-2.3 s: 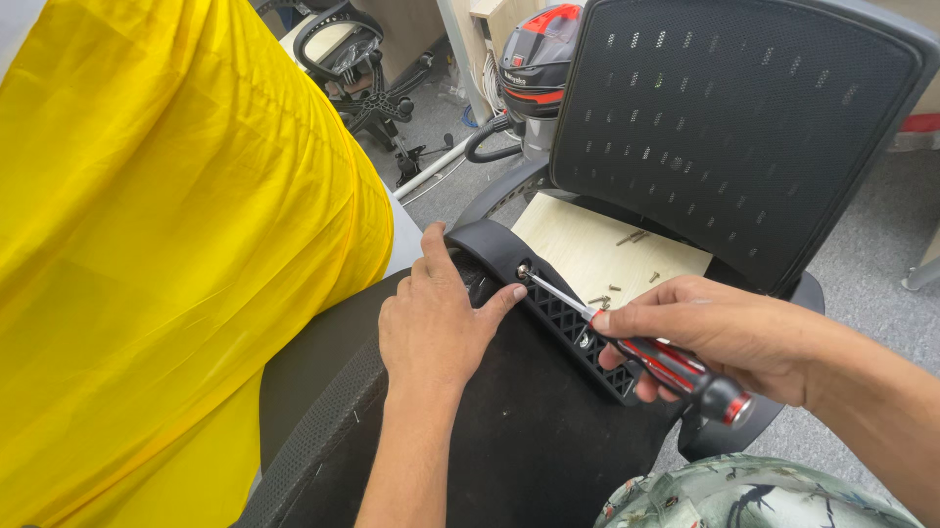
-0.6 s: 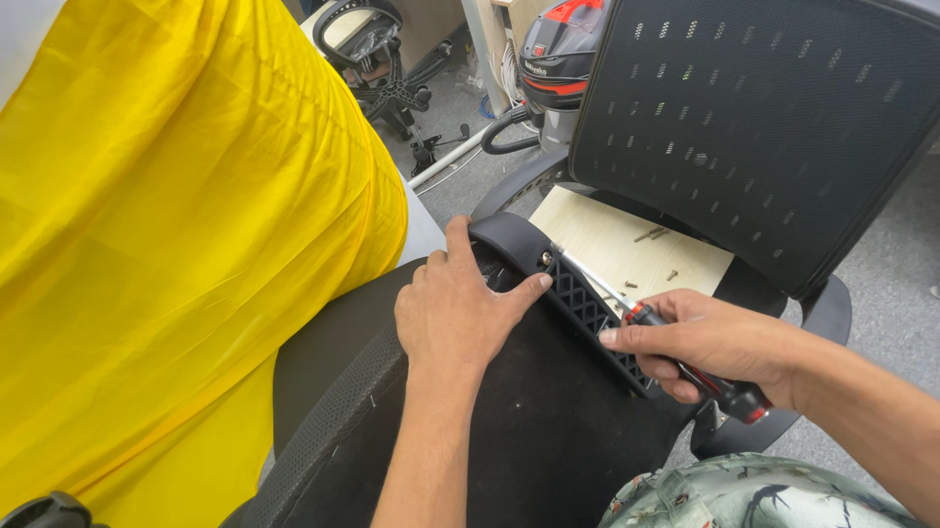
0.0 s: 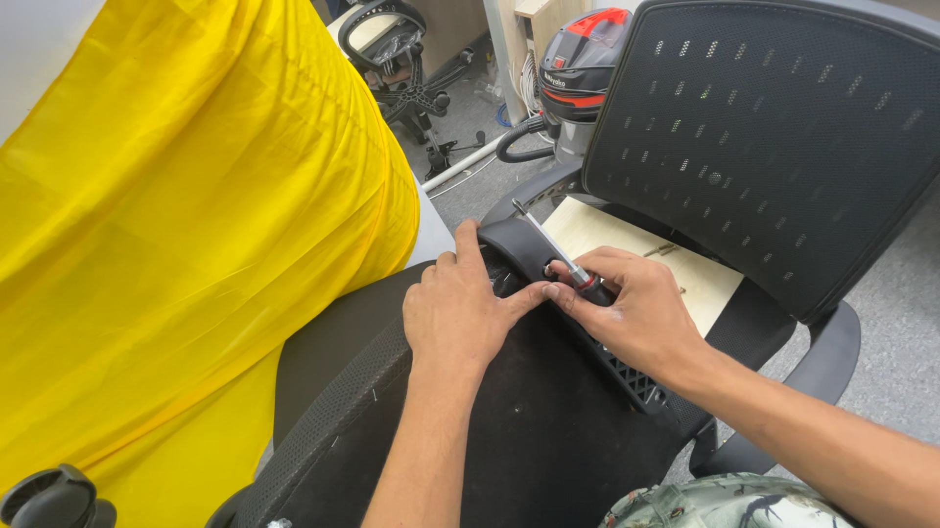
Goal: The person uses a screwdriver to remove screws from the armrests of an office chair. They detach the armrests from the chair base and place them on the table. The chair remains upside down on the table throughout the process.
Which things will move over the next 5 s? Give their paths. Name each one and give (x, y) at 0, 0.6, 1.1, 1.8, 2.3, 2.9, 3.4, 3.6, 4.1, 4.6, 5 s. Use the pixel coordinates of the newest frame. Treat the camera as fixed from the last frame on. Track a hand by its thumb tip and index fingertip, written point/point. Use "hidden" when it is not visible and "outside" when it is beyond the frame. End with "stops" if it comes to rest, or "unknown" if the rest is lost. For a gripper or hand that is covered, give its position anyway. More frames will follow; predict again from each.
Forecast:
red and black screwdriver: (582, 279) (582, 254) (664, 260) (682, 305) (678, 280) (603, 251) (607, 234) (605, 241) (672, 183) (585, 145) (450, 149)
black plastic armrest: (558, 286) (558, 286) (558, 286) (558, 286) (558, 286) (580, 269) (590, 248) (588, 251) (637, 208) (540, 172) (408, 179)
black padded chair seat: (492, 418) (477, 421) (486, 413) (490, 388) (496, 384) (490, 392) (492, 418) (485, 418) (486, 425) (497, 436) (465, 452)
small metal screw: (549, 273) (546, 272) (627, 257) (649, 323) hidden hidden hidden hidden hidden hidden hidden
left hand: (557, 295)/(462, 224) (553, 293)/(462, 223) (557, 290)/(470, 221) (550, 278)/(467, 219) (556, 279)/(469, 219) (565, 273)/(469, 229) (556, 304)/(475, 270) (554, 306)/(474, 268) (553, 303)/(473, 266) (560, 311)/(485, 274) (444, 392)/(383, 357)
right hand: (547, 291)/(555, 268) (548, 277)/(560, 284) (634, 257)/(635, 263) (657, 309)/(662, 312) (654, 285)/(653, 287) (595, 331)/(613, 262) (607, 282)/(601, 229) (600, 283)/(596, 235) (647, 223)/(659, 201) (546, 184)/(558, 156) (420, 189)/(438, 153)

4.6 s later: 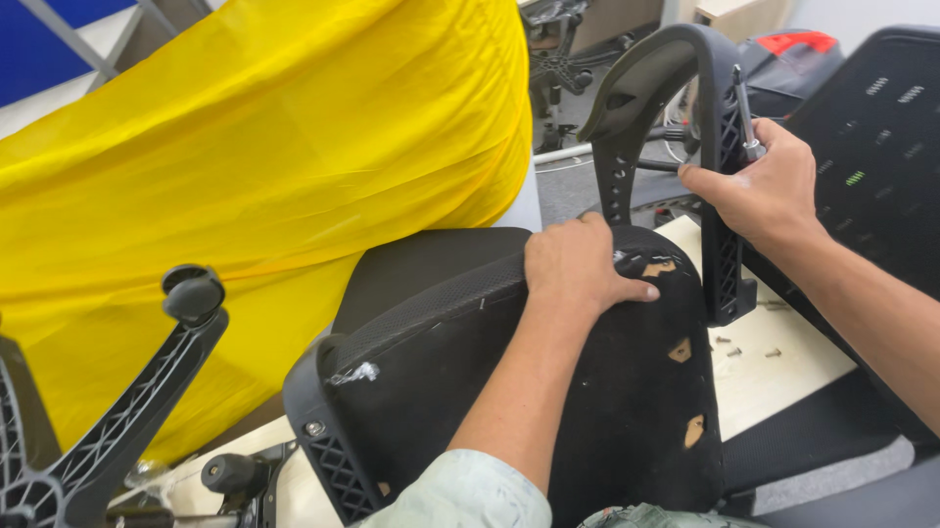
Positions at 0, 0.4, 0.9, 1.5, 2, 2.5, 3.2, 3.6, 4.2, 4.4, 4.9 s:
red and black screwdriver: (752, 145) (609, 104) (464, 127) (228, 211) (99, 296) (59, 359) (95, 383) (105, 392) (132, 396) stops
black plastic armrest: (698, 154) (566, 118) (422, 142) (214, 240) (108, 327) (96, 382) (159, 393) (164, 402) (167, 405) (166, 404) (148, 418)
black padded chair seat: (543, 389) (512, 389) (500, 399) (428, 423) (383, 452) (360, 477) (364, 493) (362, 494) (363, 491) (353, 500) (352, 512)
left hand: (654, 299)/(590, 239) (517, 327)/(466, 279) (420, 361)/(366, 293) (381, 413)/(338, 355) (355, 459)/(306, 382) (350, 477)/(299, 384) (362, 484)/(315, 397) (364, 489)/(311, 399) (358, 482)/(305, 425) (360, 487)/(297, 417) (347, 504)/(309, 427)
right hand: (691, 171)/(714, 148) (563, 134)/(593, 105) (423, 160)/(454, 125) (186, 254)/(234, 212) (56, 354)/(124, 295) (32, 420)/(102, 359) (75, 423)/(132, 377) (98, 429)/(138, 378) (114, 432)/(154, 379) (117, 433)/(153, 384) (122, 431)/(120, 359)

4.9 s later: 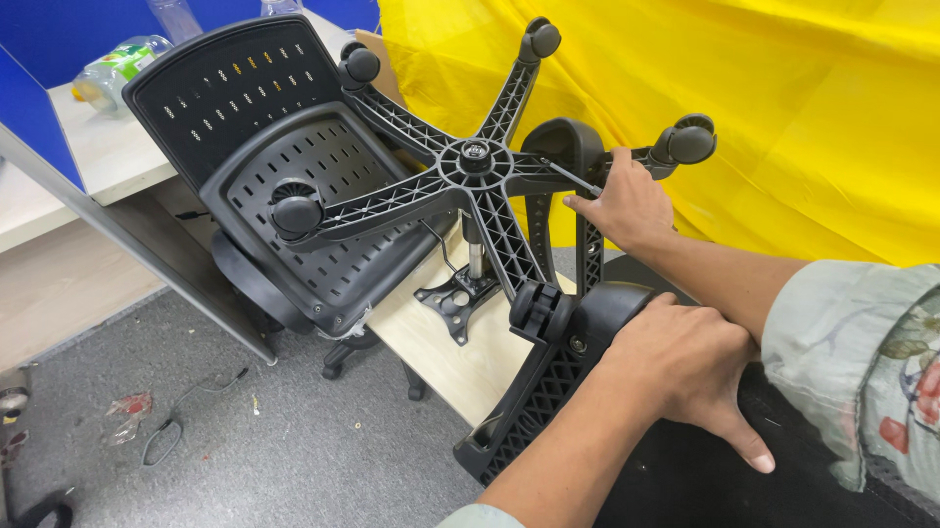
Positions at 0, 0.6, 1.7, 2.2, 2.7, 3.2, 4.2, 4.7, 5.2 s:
red and black screwdriver: (595, 191) (831, 333) outside outside outside outside (862, 406) (712, 447) (728, 431)
black padded chair seat: (727, 477) (777, 499) (831, 525) (888, 505) outside outside outside outside outside
small metal screw: (577, 345) (577, 345) (666, 334) (666, 323) (693, 323) (705, 329) (705, 321) (718, 315) (727, 308)
left hand: (760, 484)/(743, 381) (758, 479)/(704, 392) (676, 415)/(626, 341) (701, 403)/(648, 336) (752, 384)/(691, 308) (756, 403)/(706, 298) (747, 359)/(722, 229) (743, 365)/(711, 231) (751, 346)/(706, 217)
right hand: (570, 203)/(618, 160) (772, 350)/(807, 363) (898, 478)/(868, 435) outside outside outside (833, 328)/(833, 364) (729, 398)/(678, 411) (731, 384)/(692, 401)

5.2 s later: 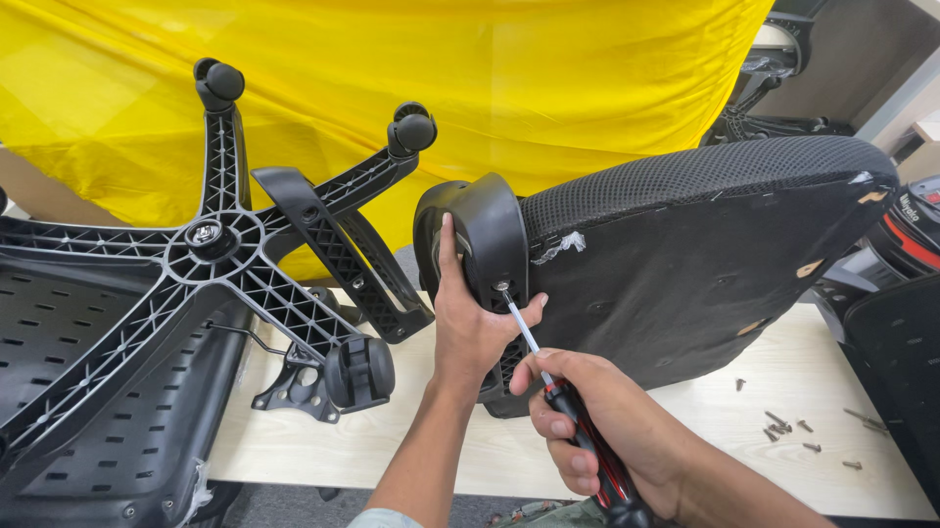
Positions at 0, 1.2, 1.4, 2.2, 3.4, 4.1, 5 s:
red and black screwdriver: (564, 403) (550, 454) (525, 448) (545, 424) (559, 436) (570, 414) (559, 417)
black padded chair seat: (683, 257) (684, 265) (685, 263) (684, 269) (693, 286) (691, 285) (683, 266)
small metal screw: (502, 287) (503, 285) (504, 284) (502, 296) (504, 310) (500, 303) (502, 293)
right hand: (542, 357)/(524, 395) (555, 507)/(504, 440) (539, 491)/(494, 486) (550, 410)/(498, 421) (552, 418)/(511, 429) (583, 395)/(530, 407) (552, 384)/(522, 402)

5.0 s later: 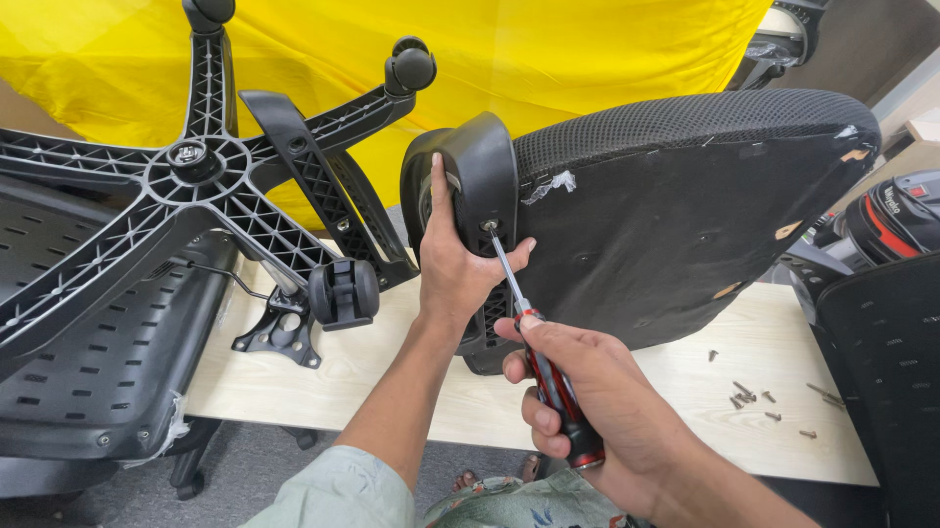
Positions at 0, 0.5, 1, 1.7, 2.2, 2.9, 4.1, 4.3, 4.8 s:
red and black screwdriver: (539, 352) (540, 356) (549, 355) (558, 355) (557, 351) (558, 347) (550, 362) (549, 353) (545, 371)
black padded chair seat: (671, 217) (673, 212) (676, 208) (675, 209) (672, 208) (658, 207) stops
left hand: (531, 249)/(426, 153) (532, 247)/(430, 153) (534, 248)/(431, 153) (530, 250)/(429, 154) (533, 259)/(437, 178) (529, 248)/(470, 209) stops
right hand: (535, 318)/(503, 338) (547, 313)/(508, 342) (554, 310)/(510, 343) (562, 317)/(517, 346) (559, 316)/(525, 338) (564, 317)/(516, 328) (545, 326)/(512, 304) (521, 348)/(521, 285) (533, 339)/(517, 292)

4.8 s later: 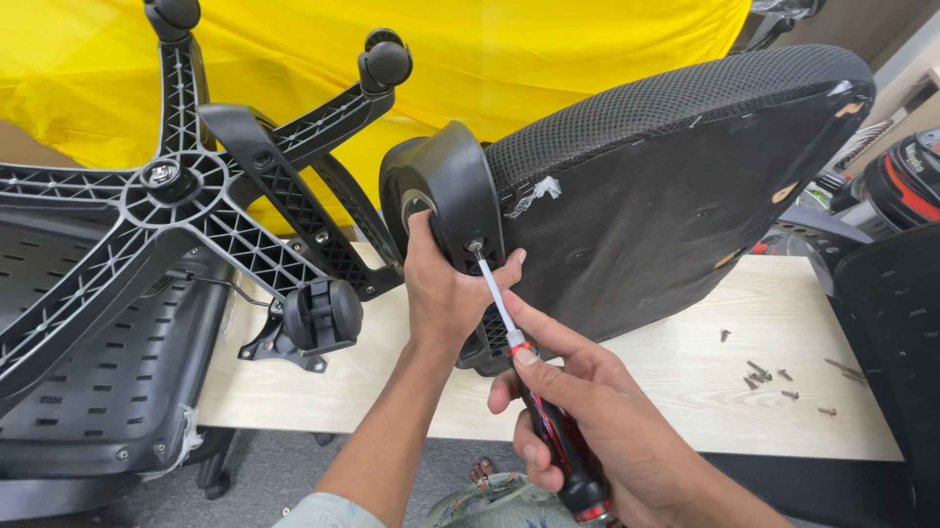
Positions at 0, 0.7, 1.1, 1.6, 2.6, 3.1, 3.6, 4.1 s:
red and black screwdriver: (538, 389) (539, 386) (552, 359) (552, 383) (548, 377) (553, 367) (541, 377) (549, 377)
right hand: (522, 358)/(507, 303) (527, 341)/(506, 288) (526, 342)/(542, 311) (554, 326)/(523, 370) (558, 342)/(515, 373) (558, 336)/(540, 364) (545, 335)/(514, 383) (546, 341)/(513, 375)

